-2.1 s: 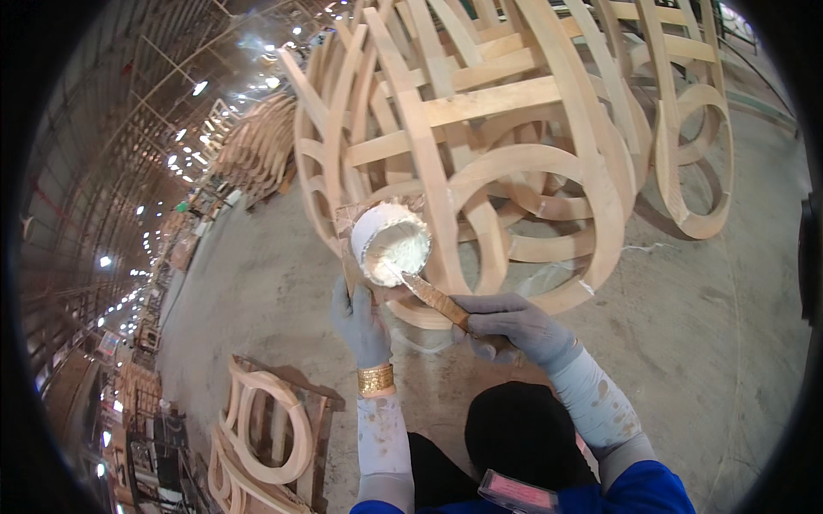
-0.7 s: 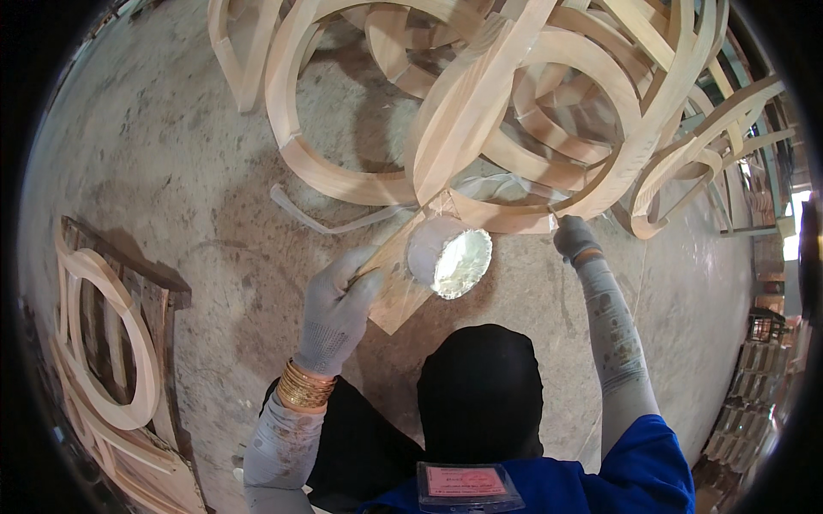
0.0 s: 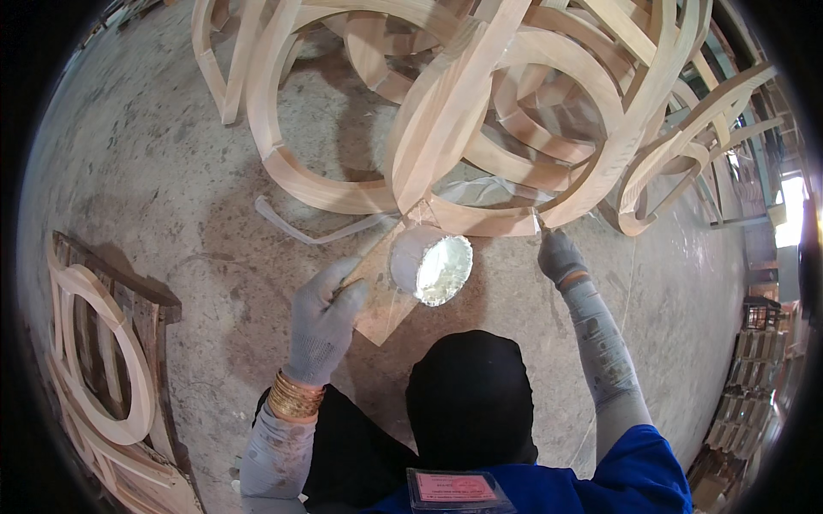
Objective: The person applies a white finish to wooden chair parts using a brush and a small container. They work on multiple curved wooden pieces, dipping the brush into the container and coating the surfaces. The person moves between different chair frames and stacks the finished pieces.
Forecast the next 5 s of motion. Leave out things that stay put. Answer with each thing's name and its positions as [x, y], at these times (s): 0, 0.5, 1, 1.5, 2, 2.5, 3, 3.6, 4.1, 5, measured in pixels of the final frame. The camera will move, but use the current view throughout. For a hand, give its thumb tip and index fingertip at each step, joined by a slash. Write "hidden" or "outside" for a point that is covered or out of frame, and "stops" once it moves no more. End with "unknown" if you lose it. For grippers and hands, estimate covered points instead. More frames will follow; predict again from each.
right hand: [545, 242]/[544, 237] [544, 248]/[545, 240] [545, 242]/[544, 237] [552, 237]/[549, 230] [551, 238]/[548, 236] [553, 250]/[552, 239] [550, 260]/[552, 249] [553, 237]/[546, 222] [553, 229]/[550, 227] [555, 241]/[551, 236]

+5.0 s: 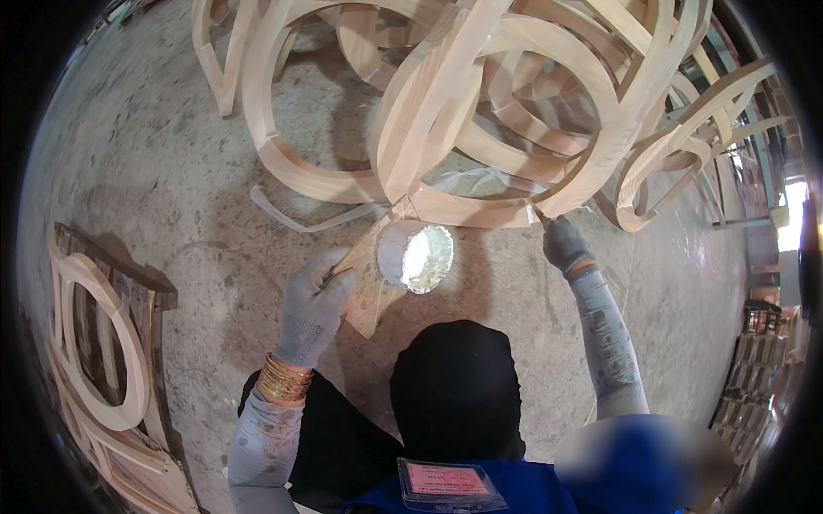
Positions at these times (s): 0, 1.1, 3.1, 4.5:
white finish container on wooden board: [408, 257] [407, 260] [118, 456] hidden
wooden-handled applicator brush: [541, 217] [542, 227] [92, 448] hidden
left hand: [349, 275]/[356, 257] [352, 278]/[357, 260] [134, 485]/[128, 472] unknown
right hand: [549, 233]/[545, 228] [550, 242]/[548, 235] [95, 451]/[84, 443] unknown

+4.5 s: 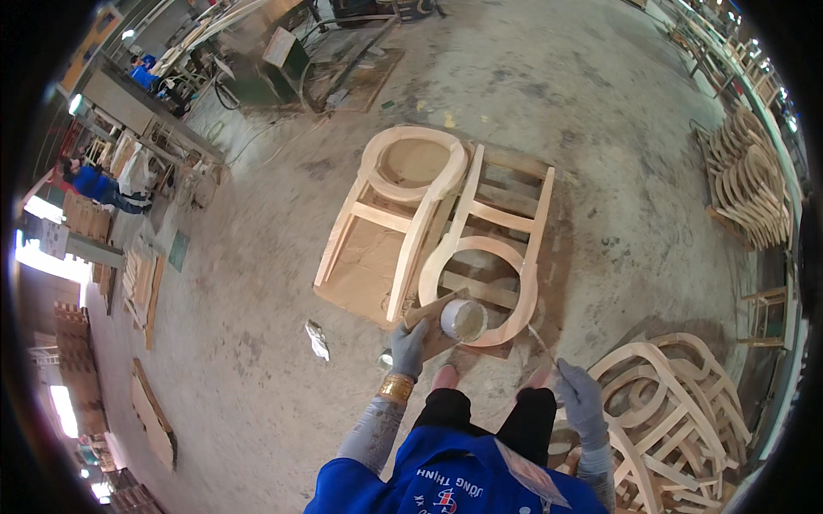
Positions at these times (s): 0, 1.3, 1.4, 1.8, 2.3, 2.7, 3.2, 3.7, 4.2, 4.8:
white finish container on wooden board: [458, 320] [592, 8] outside outside outside outside outside outside [431, 6] [462, 97]
wooden-handled applicator brush: [543, 346] [622, 13] [616, 6] outside outside outside outside outside outside [451, 68]
left hand: [423, 319]/[424, 312] outside outside outside outside outside outside outside outside/[456, 7] [484, 96]/[482, 106]
right hand: [564, 379]/[562, 361] [641, 28]/[630, 19] [633, 17]/[623, 9] outside outside outside outside outside outside [453, 59]/[447, 65]

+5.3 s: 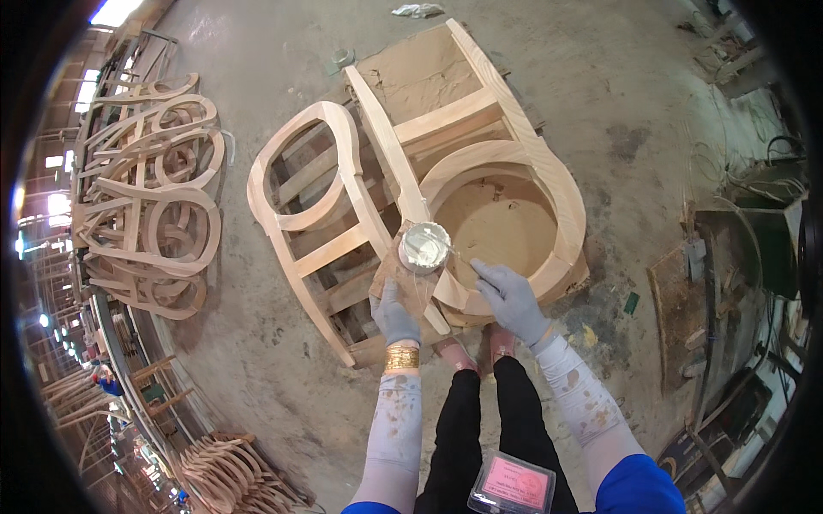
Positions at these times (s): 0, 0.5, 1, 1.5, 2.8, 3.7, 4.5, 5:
white finish container on wooden board: [420, 252] [413, 248] [397, 272] [391, 280] [385, 282] stops
wooden-handled applicator brush: [467, 262] [446, 214] [437, 209] [437, 217] [447, 216] [445, 208] [443, 195] [441, 197]
left hand: [388, 279]/[385, 269] [394, 279]/[389, 272] [370, 298]/[368, 291] [367, 308]/[364, 301] [360, 309]/[362, 302] stops
right hand: [481, 286]/[475, 263] [458, 234]/[456, 222] [448, 230]/[448, 217] [447, 243]/[449, 226] [470, 236]/[458, 219] [474, 223]/[458, 210] [472, 213]/[454, 200] [471, 214]/[453, 201]

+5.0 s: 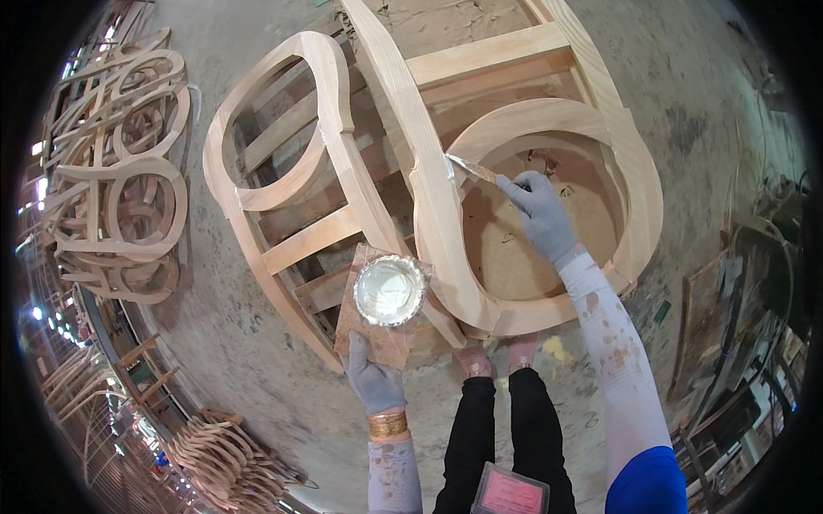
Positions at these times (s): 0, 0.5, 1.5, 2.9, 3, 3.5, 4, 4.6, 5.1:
white finish container on wooden board: [387, 294] [400, 289] [568, 337] [439, 464] [423, 500] outside [477, 479] [495, 401] [485, 390]
wooden-handled applicator brush: [480, 172] [513, 243] [671, 409] outside outside outside outside [550, 491] [531, 473]
left hand: [352, 337]/[354, 317] [358, 333]/[357, 318] [404, 434]/[383, 369] [320, 509]/[300, 486] outside/[295, 513] outside outside/[375, 510] [431, 449]/[408, 421] [405, 442]/[378, 419]
right hand: [523, 202]/[499, 182] [550, 274]/[535, 253] [666, 454]/[688, 416] outside outside outside outside [576, 490]/[570, 487] [557, 468]/[554, 464]

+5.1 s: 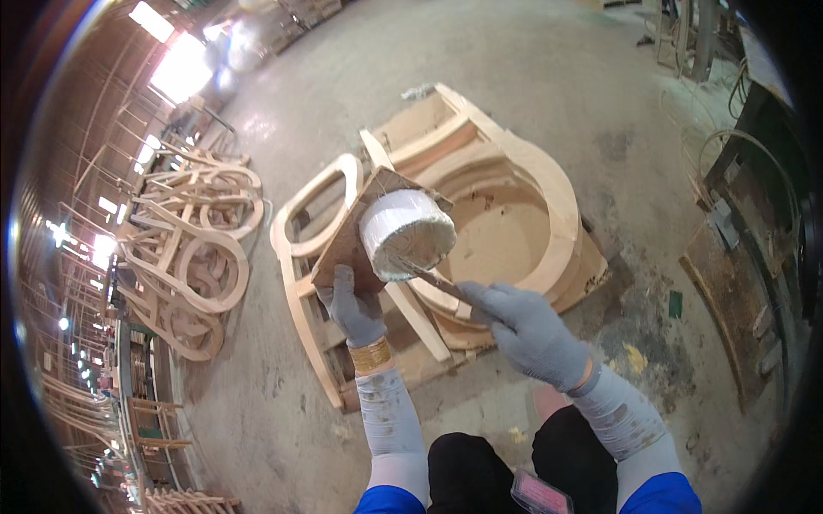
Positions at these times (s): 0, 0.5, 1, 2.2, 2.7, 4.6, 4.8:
white finish container on wooden board: [400, 234] [376, 238] [401, 262] [413, 355] [407, 356] [409, 355] [400, 360]
wooden-handled applicator brush: [437, 283] [400, 337] [429, 325] [596, 235] [596, 237] [597, 237] [587, 242]
left hand: [339, 264]/[328, 244] [316, 283]/[309, 264] [365, 303]/[363, 286] [385, 384]/[381, 373] [383, 384]/[377, 373] [377, 383]/[377, 370] [372, 387]/[373, 375]
right hand: [489, 313]/[468, 282] [426, 372]/[406, 347] [457, 366]/[444, 342] [617, 248]/[608, 237] [618, 247]/[608, 239] [619, 253]/[610, 239] [614, 255]/[604, 243]

